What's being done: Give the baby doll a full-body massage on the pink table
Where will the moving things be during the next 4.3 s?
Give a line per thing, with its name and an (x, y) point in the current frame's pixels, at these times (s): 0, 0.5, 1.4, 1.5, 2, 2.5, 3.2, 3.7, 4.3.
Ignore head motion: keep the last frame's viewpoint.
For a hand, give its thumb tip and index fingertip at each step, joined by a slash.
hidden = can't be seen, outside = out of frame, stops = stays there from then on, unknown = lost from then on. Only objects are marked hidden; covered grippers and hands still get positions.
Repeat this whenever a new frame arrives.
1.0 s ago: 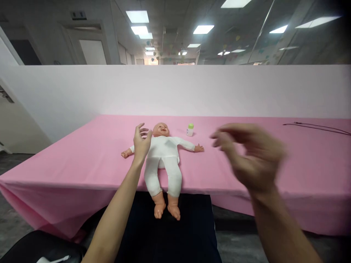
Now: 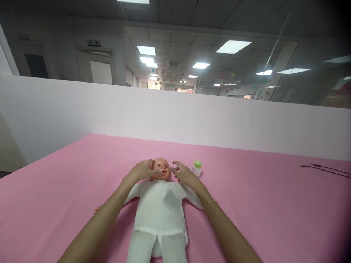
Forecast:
baby doll in white outfit: (160, 215) (162, 209) (165, 208) stops
left hand: (162, 170)/(157, 167) (164, 176)/(162, 164) (192, 149)/(198, 159) (192, 149)/(200, 160) unknown
right hand: (170, 167)/(171, 163) (164, 177)/(165, 164) (200, 166)/(195, 161) (199, 168)/(194, 165) unknown

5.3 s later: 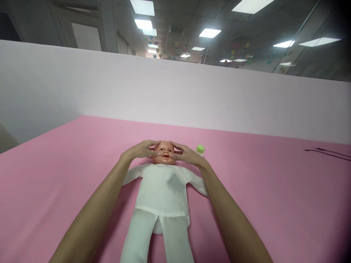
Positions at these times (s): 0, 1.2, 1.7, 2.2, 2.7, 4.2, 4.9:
baby doll in white outfit: (163, 194) (163, 194) (163, 194) (162, 195) (163, 194) (162, 176) (162, 176)
right hand: (169, 156)/(167, 142) (174, 153)/(176, 146) (192, 183)/(190, 175) (211, 185)/(213, 182) (207, 175)/(211, 161) (179, 162)/(182, 155) (183, 167)/(178, 163)

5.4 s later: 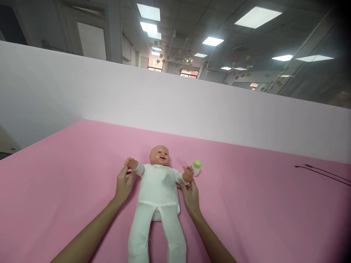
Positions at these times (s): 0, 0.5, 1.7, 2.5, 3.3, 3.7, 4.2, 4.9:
left hand: (134, 170)/(136, 165) (139, 172)/(141, 169) (129, 166)/(127, 168) (135, 171)/(135, 167) (138, 174)/(141, 170) (135, 170)/(135, 167) (133, 169)/(121, 158) (115, 164)/(108, 161)
right hand: (181, 180)/(181, 175) (178, 184)/(179, 179) (189, 179)/(185, 180) (181, 183)/(180, 180) (179, 187)/(176, 181) (181, 183)/(179, 183) (182, 183)/(182, 179) (201, 181)/(203, 180)

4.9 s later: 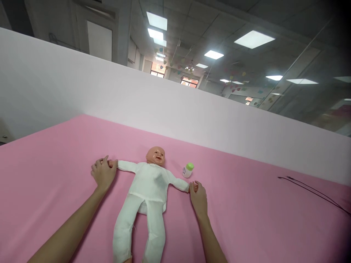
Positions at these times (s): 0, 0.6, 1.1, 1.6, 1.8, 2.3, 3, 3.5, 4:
left hand: (114, 160)/(107, 156) (184, 156)/(187, 164) (184, 155)/(192, 163) unknown
right hand: (192, 182)/(194, 182) (192, 173)/(194, 164) (183, 170)/(184, 160) (165, 176)/(167, 157) (163, 175)/(167, 157) (163, 181)/(167, 172) (174, 181)/(175, 176) (182, 183)/(191, 187) (179, 180)/(178, 177)

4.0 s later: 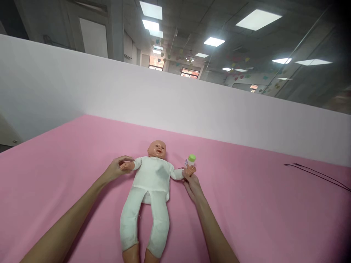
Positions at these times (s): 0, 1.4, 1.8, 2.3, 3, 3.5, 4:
left hand: (134, 171)/(134, 162) (142, 147)/(137, 157) (140, 164)/(142, 162) (141, 159)/(142, 159) (137, 170)/(138, 170) (142, 155)/(140, 160) (136, 168)/(138, 167)
right hand: (182, 171)/(181, 169) (173, 164)/(173, 168) (173, 174)/(172, 169) (173, 173)/(172, 171) (173, 180)/(173, 177) (176, 168)/(172, 169) (173, 180)/(172, 176)

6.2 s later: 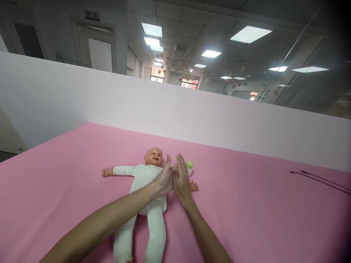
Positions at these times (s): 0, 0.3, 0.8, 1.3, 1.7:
left hand: (169, 153)/(186, 160) (154, 156)/(175, 161) (155, 181)/(151, 169) (158, 190)/(153, 174) (157, 174)/(151, 164)
right hand: (170, 170)/(175, 156) (154, 172)/(160, 155) (150, 183)/(151, 170) (152, 194)/(156, 177) (158, 175)/(162, 166)

